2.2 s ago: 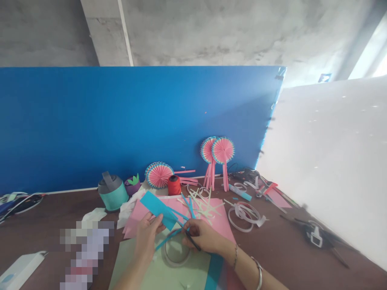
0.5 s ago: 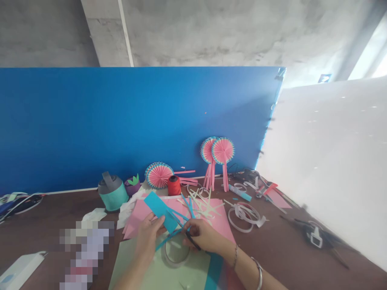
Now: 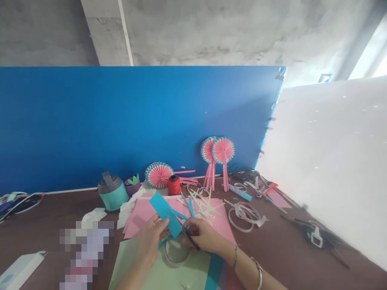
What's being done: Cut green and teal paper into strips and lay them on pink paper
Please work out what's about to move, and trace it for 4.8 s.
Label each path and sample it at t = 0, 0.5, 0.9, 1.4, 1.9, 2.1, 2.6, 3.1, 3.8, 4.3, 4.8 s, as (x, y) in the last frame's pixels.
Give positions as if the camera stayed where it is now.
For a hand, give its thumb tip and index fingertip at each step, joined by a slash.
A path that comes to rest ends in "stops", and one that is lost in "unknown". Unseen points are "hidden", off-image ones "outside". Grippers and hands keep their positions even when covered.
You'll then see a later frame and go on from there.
teal paper rectangle: (166, 214) (167, 215) (167, 215) (167, 215) (167, 216) (167, 216) (172, 220) (173, 222) (173, 222) (174, 223) (177, 226)
left hand: (172, 216)/(172, 215) (173, 217)/(173, 217) (173, 217)/(173, 217) (173, 217)/(172, 218) (170, 214)/(171, 218) (169, 213)/(171, 221) (174, 216)/(176, 224) (175, 216)/(178, 224) (176, 217)/(178, 225) (176, 217)/(179, 225) (180, 221)/(182, 230)

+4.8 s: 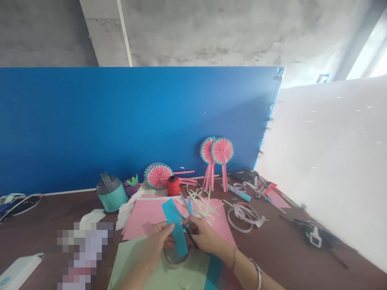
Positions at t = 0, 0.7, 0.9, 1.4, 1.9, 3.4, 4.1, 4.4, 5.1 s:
teal paper rectangle: (176, 227) (178, 230) (178, 230) (177, 231) (178, 231) (163, 219) (163, 218) (162, 218) (159, 216)
black-handled scissors: (188, 230) (187, 229) (187, 229) (187, 230) (187, 228) hidden (207, 219) (210, 213) (208, 214)
left hand: (179, 222)/(181, 230) (181, 225)/(182, 237) (181, 225)/(183, 237) (181, 225)/(184, 235) (181, 226)/(183, 235) (165, 217)/(165, 218) (163, 216)/(164, 216) (163, 217)/(163, 217) (160, 214)/(161, 215)

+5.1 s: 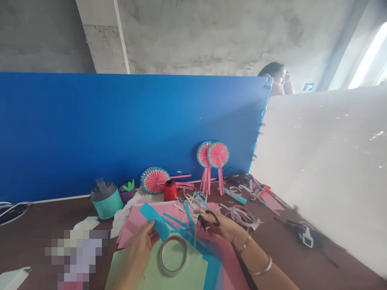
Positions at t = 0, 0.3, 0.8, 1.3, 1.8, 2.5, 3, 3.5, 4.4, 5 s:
teal paper rectangle: (156, 222) (157, 223) (161, 231) (158, 227) (166, 227) (166, 223) (173, 219) (196, 205) (200, 243) (200, 243)
black-handled scissors: (205, 218) (202, 235) (196, 236) (196, 239) (213, 212) (219, 211) (219, 207) stops
roll of white tape: (174, 255) (174, 255) (174, 255) (174, 255) (174, 255) (174, 255) (174, 255) (174, 255) (171, 236) (196, 230)
left hand: (157, 220)/(157, 221) (158, 219)/(160, 218) (164, 221)/(171, 217) (162, 220)/(165, 220) (166, 221)/(166, 220) (162, 219)/(162, 232) (172, 225)/(170, 232) (166, 226)/(166, 223) (162, 228)/(165, 223) (159, 221)/(160, 219)
right hand: (202, 215)/(194, 216) (190, 236)/(193, 233) (196, 233)/(191, 240) (197, 237)/(194, 242) (215, 213)/(214, 212) (222, 213)/(223, 210) (181, 239)/(180, 233) (207, 213)/(206, 217) (211, 222)/(207, 222) (202, 222)/(200, 228)

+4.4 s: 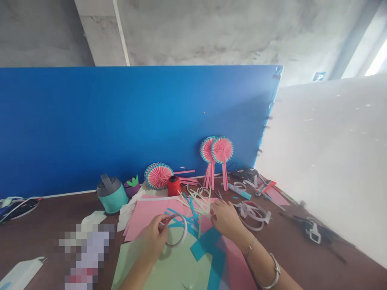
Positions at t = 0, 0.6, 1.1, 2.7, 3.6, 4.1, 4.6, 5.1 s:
roll of white tape: (175, 230) (200, 224) (202, 225) (197, 241) (202, 216) (201, 211) (201, 207) hidden
pink sheet with taped edge: (154, 214) (154, 214) (154, 214) (151, 203) (166, 211) (158, 204) (149, 197) (157, 199)
white tape backing strip: hidden hidden hidden (157, 183) (172, 196) (159, 186) (147, 177) (156, 177)
left hand: (167, 222)/(169, 218) (164, 216)/(164, 213) (163, 226)/(159, 213) (123, 210)/(124, 205) (145, 212)/(147, 212) unknown
right hand: (215, 217)/(211, 217) (206, 216)/(203, 222) (210, 217)/(205, 220) (201, 229)/(199, 228) (207, 209)/(202, 211) unknown

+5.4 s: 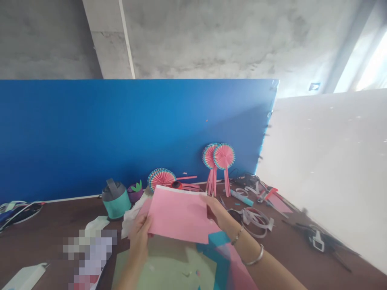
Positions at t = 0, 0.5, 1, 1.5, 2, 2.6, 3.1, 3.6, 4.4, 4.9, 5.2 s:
pink sheet with taped edge: (180, 215) (197, 234) (204, 260) (208, 271) (209, 273) stops
white tape backing strip: (181, 190) (193, 205) (206, 230) (222, 240) stops
left hand: (154, 214)/(155, 213) (172, 213)/(173, 213) (182, 227)/(180, 234) (185, 232)/(184, 239) (185, 232)/(184, 240) (185, 233)/(185, 239) (183, 234)/(185, 240) (184, 236)/(187, 243) (186, 236)/(189, 242) stops
right hand: (199, 198)/(199, 206) (208, 214)/(207, 216) (199, 221)/(196, 226) (191, 236)/(185, 238) (191, 234)/(185, 237) (190, 235)/(183, 237) (189, 235)/(184, 239) (188, 235)/(186, 242) (191, 238)/(189, 239) stops

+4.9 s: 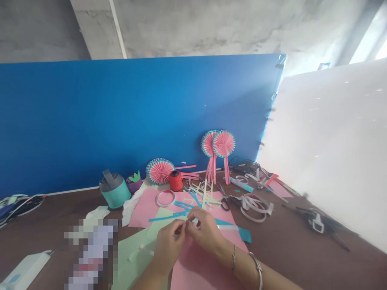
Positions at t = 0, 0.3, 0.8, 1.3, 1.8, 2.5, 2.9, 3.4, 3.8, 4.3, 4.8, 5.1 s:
pink sheet with taped edge: (207, 257) (207, 257) (207, 257) (190, 230) (174, 222) (199, 259) stops
white tape backing strip: (221, 226) (221, 226) (221, 226) (200, 197) (246, 198) hidden hidden hidden hidden hidden hidden hidden
left hand: (185, 225)/(191, 228) (185, 224)/(189, 227) (183, 224)/(187, 229) (162, 208)/(163, 214) (156, 208)/(156, 213) (175, 233)/(171, 227) (172, 221)/(168, 229) (165, 207)/(169, 205) (172, 214)/(173, 222) (174, 218)/(178, 216) (182, 240)/(186, 233) (182, 243)/(186, 237)
right hand: (190, 224)/(188, 226) (190, 223)/(187, 226) (189, 224)/(187, 227) (230, 184)/(229, 185) (241, 177)/(242, 179) (201, 210)/(197, 205) (200, 209)/(197, 212) (198, 219)/(199, 222) (198, 224)/(199, 227) (207, 201)/(202, 200) (199, 210)/(196, 210) (199, 210)/(195, 210)

